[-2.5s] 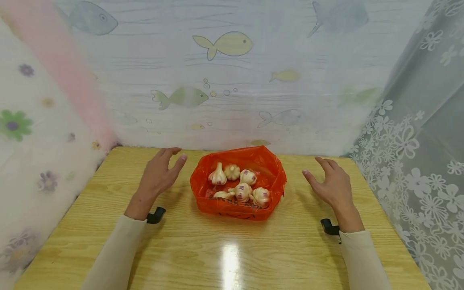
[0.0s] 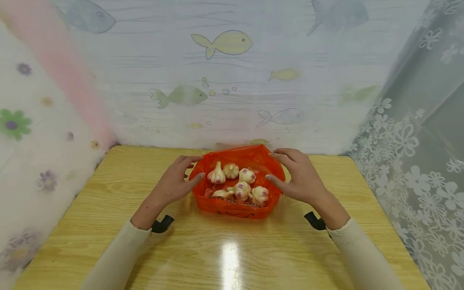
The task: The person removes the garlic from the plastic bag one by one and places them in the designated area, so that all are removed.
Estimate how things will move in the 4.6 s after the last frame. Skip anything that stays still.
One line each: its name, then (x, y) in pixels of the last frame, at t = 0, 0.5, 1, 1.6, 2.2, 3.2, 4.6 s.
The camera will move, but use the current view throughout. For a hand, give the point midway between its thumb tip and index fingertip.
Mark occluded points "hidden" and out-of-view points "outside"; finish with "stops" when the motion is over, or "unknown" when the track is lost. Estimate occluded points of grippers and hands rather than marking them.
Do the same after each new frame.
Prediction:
right hand: (266, 166) (253, 175) (248, 182) (253, 193) (256, 197) (257, 198) (254, 187)

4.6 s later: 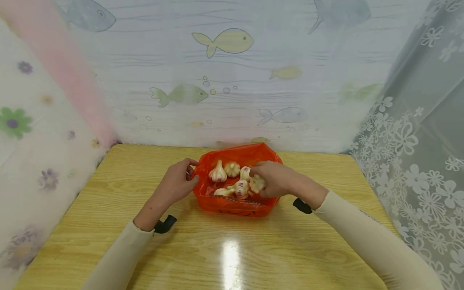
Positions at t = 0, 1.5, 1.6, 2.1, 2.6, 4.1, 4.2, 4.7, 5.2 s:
white garlic bulb with purple streaks: (257, 184) (263, 160) (264, 159) (270, 157) (280, 155) (302, 160) (302, 160) (300, 165) (299, 169)
right hand: (253, 184) (260, 162) (260, 161) (265, 156) (275, 153) (299, 156) (299, 157) (297, 162) (295, 165)

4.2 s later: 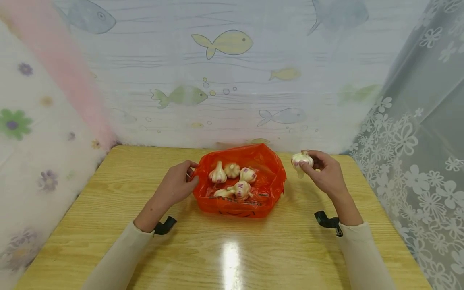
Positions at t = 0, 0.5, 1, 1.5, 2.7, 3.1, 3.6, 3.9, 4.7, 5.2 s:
white garlic bulb with purple streaks: (302, 161) (300, 166) (299, 170) (299, 172) (297, 174) stops
right hand: (299, 158) (297, 162) (295, 166) (292, 170) (292, 172) (292, 171) (292, 167) (290, 163) (274, 162) (265, 164)

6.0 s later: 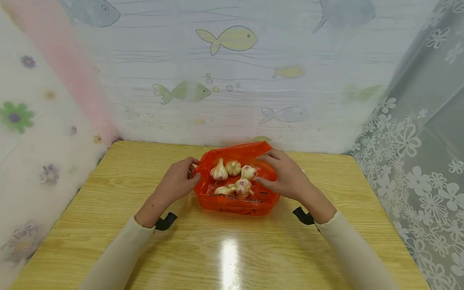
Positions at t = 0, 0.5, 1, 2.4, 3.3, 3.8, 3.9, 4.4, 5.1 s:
white garlic bulb with purple streaks: (243, 188) (243, 188) (243, 188) hidden hidden (240, 182) (240, 180) (242, 173) (251, 169)
right hand: (253, 171) (246, 177) (236, 182) (235, 189) (236, 188) (236, 184) (235, 182) (237, 177) (246, 170)

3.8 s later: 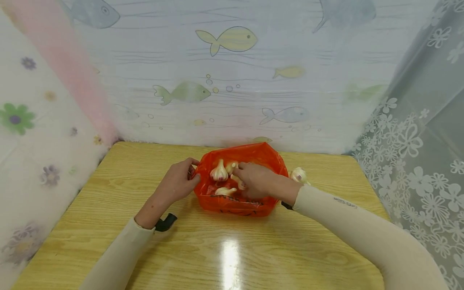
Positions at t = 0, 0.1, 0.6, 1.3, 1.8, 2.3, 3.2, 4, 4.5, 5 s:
white garlic bulb with purple streaks: (240, 183) (240, 180) (242, 174) (252, 170) (262, 167) (273, 165) (297, 170) (305, 184) (303, 189) (304, 190)
right hand: (236, 185) (236, 183) (238, 178) (246, 170) (256, 167) (268, 165) (292, 171) (302, 184) (300, 188) (301, 190)

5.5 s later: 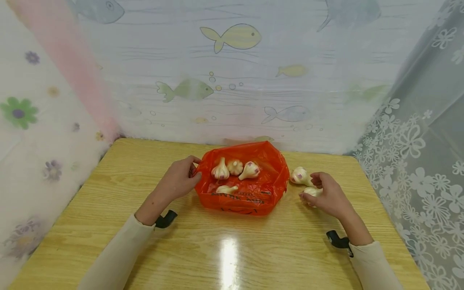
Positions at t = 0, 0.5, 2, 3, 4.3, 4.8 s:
right hand: (304, 185) (306, 178) (264, 166) (232, 182) (215, 194) (219, 194)

